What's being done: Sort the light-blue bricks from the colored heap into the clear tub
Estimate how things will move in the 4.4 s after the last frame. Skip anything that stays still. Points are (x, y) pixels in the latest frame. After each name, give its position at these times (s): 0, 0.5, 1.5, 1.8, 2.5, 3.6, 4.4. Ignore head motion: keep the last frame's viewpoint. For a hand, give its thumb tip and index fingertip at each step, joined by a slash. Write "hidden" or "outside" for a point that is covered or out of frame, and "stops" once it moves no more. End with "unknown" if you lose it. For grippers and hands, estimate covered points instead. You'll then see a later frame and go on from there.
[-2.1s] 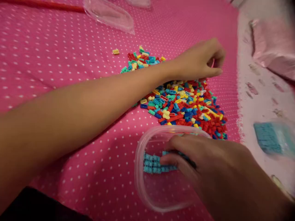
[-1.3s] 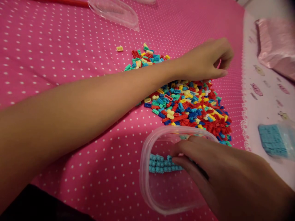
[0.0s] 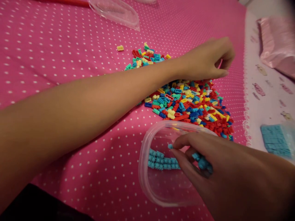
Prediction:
handful of light-blue bricks: (203, 163) (204, 167) (201, 170) (201, 170) hidden (199, 173) (191, 174)
small light-blue brick: (171, 147) (168, 151) (165, 155) stops
right hand: (185, 147)/(178, 150) (188, 154)/(174, 157) (195, 159)/(169, 154) (198, 162)/(170, 153) unknown

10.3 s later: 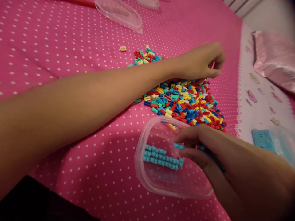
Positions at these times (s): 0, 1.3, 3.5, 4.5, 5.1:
small light-blue brick: (179, 146) (171, 154) (167, 153) stops
left hand: (216, 72)/(213, 79) (227, 65)/(214, 82) (221, 66)/(212, 80) stops
right hand: (196, 139)/(179, 146) (182, 156)/(179, 159) unknown

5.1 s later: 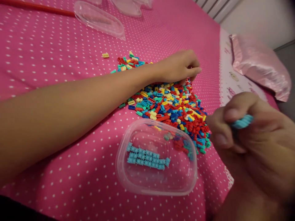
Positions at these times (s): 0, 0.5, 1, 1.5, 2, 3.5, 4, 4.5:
handful of light-blue bricks: hidden (227, 132) (215, 161) (202, 154) hidden hidden hidden hidden
small light-blue brick: (242, 122) (201, 122) (179, 149) (172, 147) (165, 156) hidden hidden (158, 153)
left hand: (199, 71)/(191, 84) (196, 73)/(190, 85) (196, 74)/(191, 85) (195, 73)/(191, 86) (194, 75)/(193, 85) (195, 75)/(194, 81) stops
right hand: (251, 112)/(228, 119) (198, 122)/(194, 118) (184, 150)/(185, 158) (179, 151)/(176, 154) (193, 161)/(168, 147) (184, 154)/(161, 144) (181, 157)/(161, 150) (190, 154)/(160, 140)

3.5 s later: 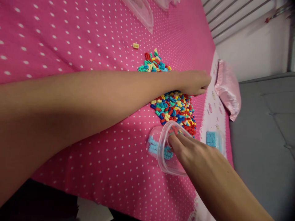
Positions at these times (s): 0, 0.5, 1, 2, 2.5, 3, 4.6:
right hand: (188, 149)/(168, 139) (184, 150)/(167, 143) (197, 149)/(173, 136) (182, 142)/(167, 146) (180, 139)/(168, 144) (173, 137)/(166, 146) unknown

